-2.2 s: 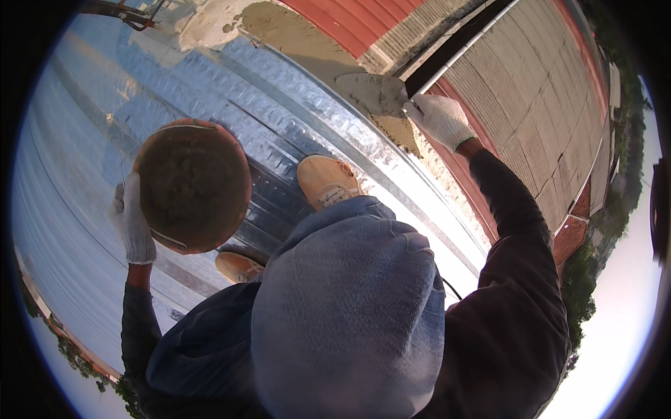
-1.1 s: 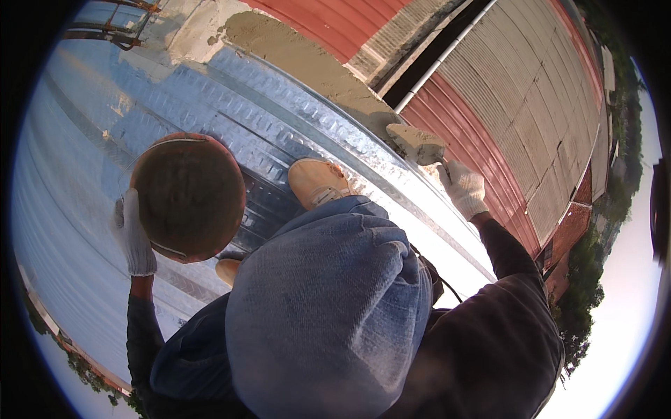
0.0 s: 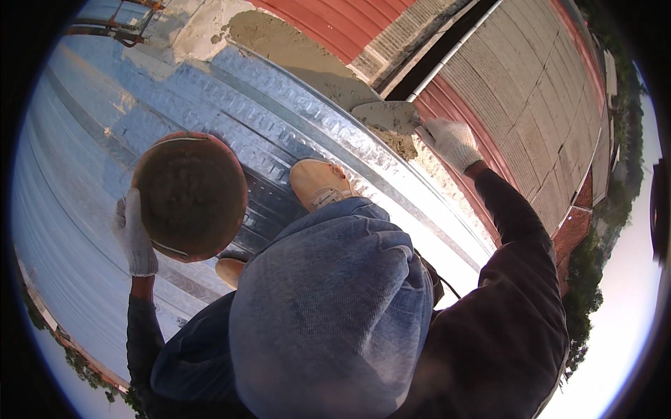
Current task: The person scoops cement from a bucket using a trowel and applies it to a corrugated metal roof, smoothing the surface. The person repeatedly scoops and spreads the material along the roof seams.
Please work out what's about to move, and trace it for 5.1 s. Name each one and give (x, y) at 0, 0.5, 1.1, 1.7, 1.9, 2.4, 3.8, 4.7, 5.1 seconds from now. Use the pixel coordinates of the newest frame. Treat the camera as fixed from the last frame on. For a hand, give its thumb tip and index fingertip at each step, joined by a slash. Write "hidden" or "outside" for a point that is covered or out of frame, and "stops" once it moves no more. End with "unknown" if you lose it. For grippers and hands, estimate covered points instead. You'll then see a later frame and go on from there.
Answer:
metal trowel: (394, 116) (371, 90) (381, 110) (346, 86) (323, 64) (424, 156) (452, 161) (443, 177) (334, 133)
left hand: (131, 195)/(138, 195) (131, 195)/(139, 195) (132, 194)/(140, 202) (133, 193)/(141, 200) (133, 193)/(142, 202) (129, 188)/(138, 196) (128, 189)/(138, 194) (132, 191)/(141, 194) (146, 182)/(155, 201)
right hand: (421, 131)/(431, 132) (399, 96)/(413, 98) (408, 126)/(423, 131) (374, 97)/(388, 100) (351, 76)/(369, 77) (444, 175)/(456, 181) (446, 202)/(455, 197) (459, 198)/(466, 203) (370, 164)/(381, 158)

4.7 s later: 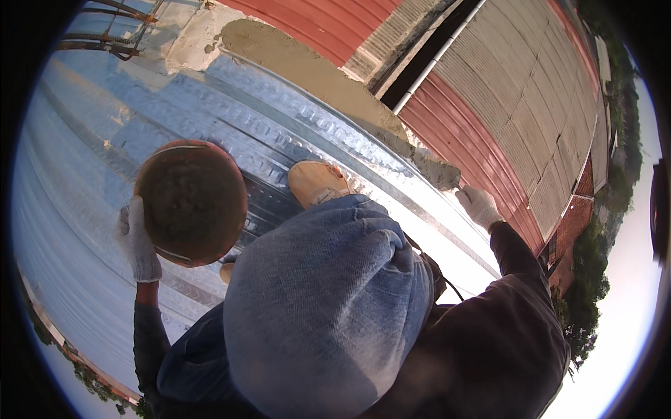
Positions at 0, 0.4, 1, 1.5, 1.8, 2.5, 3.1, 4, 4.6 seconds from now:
orange cement bucket: (191, 202) (191, 203) (190, 206) (188, 210) (201, 210) (239, 232) (336, 257) (314, 195) (263, 168)
metal trowel: (440, 174) (330, 135) (235, 184) (214, 228) (220, 217) (285, 248) (332, 247) (330, 246) (446, 173)
left hand: (133, 199)/(143, 202) (147, 189)/(157, 208) (153, 188)/(166, 195) (153, 191)/(163, 199) (150, 180)/(161, 175) (187, 209)/(191, 203) (293, 240)/(274, 253) (248, 159)/(248, 144) (186, 151)/(189, 138)
right hand: (458, 194)/(464, 198) (366, 164)/(376, 157) (263, 194)/(269, 176) (242, 243)/(263, 240) (248, 242)/(276, 236) (317, 280)/(332, 270) (367, 275)/(375, 262) (368, 275)/(366, 263) (443, 208)/(454, 209)

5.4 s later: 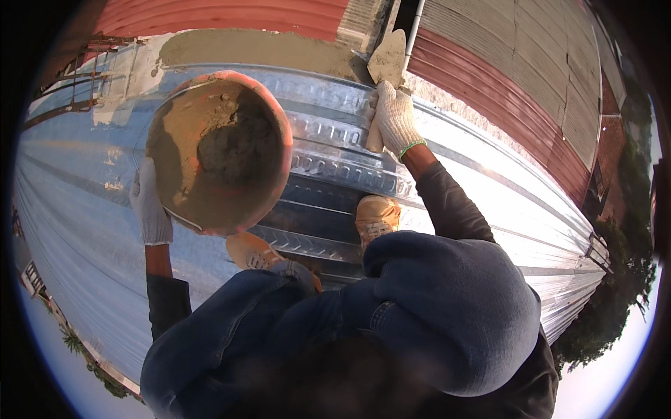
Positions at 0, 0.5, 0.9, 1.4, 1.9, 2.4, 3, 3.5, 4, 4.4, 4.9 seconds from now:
orange cement bucket: (219, 153) (217, 156) (214, 157) (220, 155) (222, 159) (230, 153) (240, 141) (288, 161) (271, 144) (240, 145) (241, 149)
metal trowel: (387, 65) (353, 58) (325, 56) (360, 48) (366, 67) (424, 82) (424, 61) (339, 132) (298, 192) (437, 103) (450, 91)
left hand: (144, 163)/(153, 155) (145, 166)/(155, 158) (143, 165)/(154, 157) (144, 166)/(153, 158) (146, 169)/(154, 161) (160, 164)/(173, 160) (173, 134)/(188, 133) (273, 114)/(257, 129) (205, 120)/(205, 107) (154, 135)/(161, 131) (156, 141)/(163, 138)
right hand: (380, 84)/(371, 98) (349, 82)/(349, 95) (334, 79)/(340, 86) (377, 76)/(392, 84) (396, 78)/(409, 80) (445, 95)/(459, 101) (439, 103)/(447, 93) (372, 152)/(381, 141) (355, 210)/(353, 196) (462, 155)/(469, 149) (457, 118)/(447, 131)

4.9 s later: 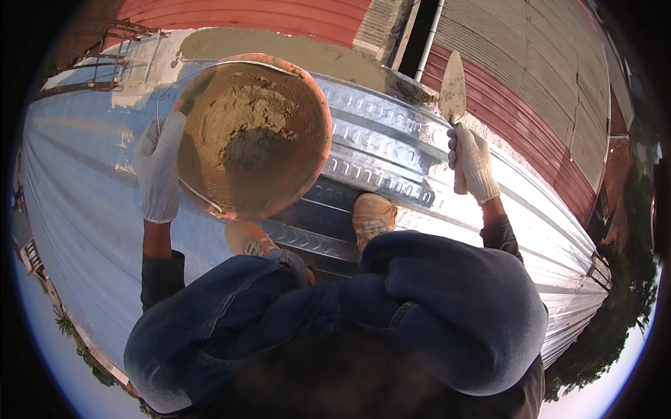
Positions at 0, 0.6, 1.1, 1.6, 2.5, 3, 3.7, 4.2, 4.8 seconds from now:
orange cement bucket: (252, 136) (241, 144) (242, 147) (245, 147) (249, 145) stops
metal trowel: (453, 98) (400, 75) (346, 60) (409, 78) (406, 85) (402, 78) (424, 86) (363, 68) (437, 99)
left hand: (174, 119)/(181, 118) (160, 138)/(167, 137) (161, 145)/(169, 145) (165, 146)/(170, 146) (170, 143)/(174, 145) (170, 148)/(175, 152) (169, 148)/(172, 152) (174, 149)/(177, 151) (176, 149)/(180, 158)
right hand: (459, 124)/(449, 137) (397, 93)/(387, 114) (347, 84)/(350, 95) (421, 103)/(429, 111) (432, 100)/(442, 106) (427, 96)/(437, 101) (447, 106)/(459, 111) (395, 80)/(407, 81) (462, 117)/(470, 122)

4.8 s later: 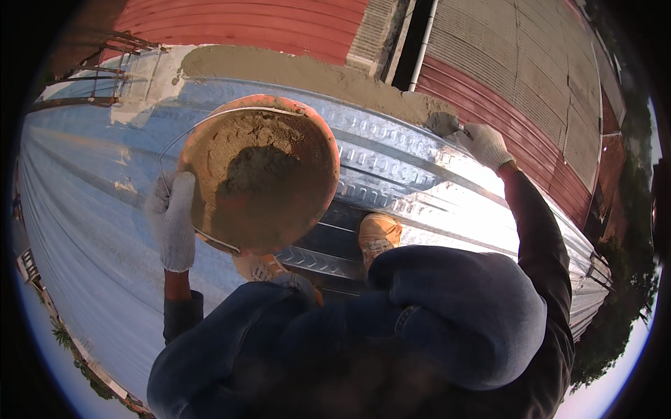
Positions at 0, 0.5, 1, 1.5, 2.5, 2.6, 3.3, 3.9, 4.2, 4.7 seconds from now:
orange cement bucket: (258, 174) (261, 172) (256, 172) (261, 169) (288, 174) (287, 173) (269, 169) (283, 177) (291, 183) (289, 171)
metal trowel: (435, 117) (376, 90) (453, 107) (345, 69) (322, 137) (323, 138) (284, 125) (289, 176) (311, 167) (299, 201)
left hand: (182, 176)/(186, 185) (184, 169)/(185, 182) (180, 174)/(182, 188) (186, 166)/(190, 175) (252, 141)/(243, 164) (247, 140)/(239, 162) (208, 140)/(213, 143) (234, 158)/(232, 148) (253, 163)/(253, 151) (222, 140)/(226, 149)
right hand: (459, 134)/(467, 138) (395, 105)/(406, 115) (467, 136)/(476, 144) (371, 100)/(374, 93) (374, 166)/(366, 155) (374, 171)/(366, 159) (338, 165)/(334, 145) (329, 207)/(343, 197) (353, 193)/(366, 181) (345, 221)/(350, 208)

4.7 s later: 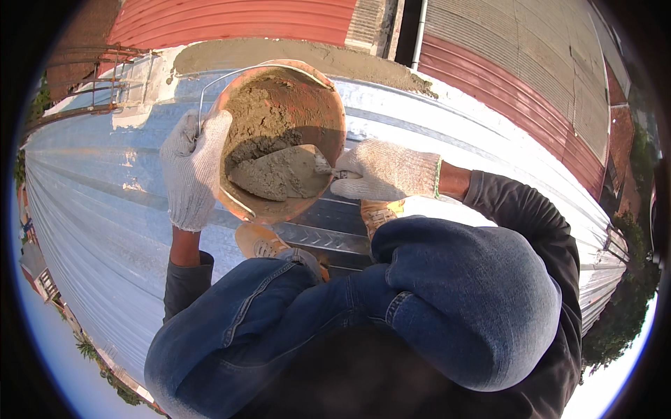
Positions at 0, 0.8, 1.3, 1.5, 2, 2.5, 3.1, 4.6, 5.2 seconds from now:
orange cement bucket: (278, 141) (264, 144) (264, 143) (266, 144) (269, 145) (267, 147) (268, 149) (270, 149) (262, 149)
metal trowel: (294, 173) (457, 86) (434, 79) (413, 77) (438, 88) (412, 82) (345, 64) (407, 70) (467, 97)
left hand: (211, 118)/(216, 127) (191, 127)/(194, 138) (192, 130)/(194, 142) (195, 128)/(197, 143) (199, 137)/(196, 150) (202, 145)/(195, 163) (200, 151)/(199, 167) (202, 147)/(198, 167) (190, 146)/(192, 161)
right hand: (341, 189)/(347, 177) (476, 124)/(488, 124) (456, 105)/(464, 116) (440, 87)/(451, 98) (465, 99)/(473, 107) (441, 86)/(453, 90) (374, 61)/(387, 61) (426, 92)/(436, 93) (473, 112)/(465, 124)

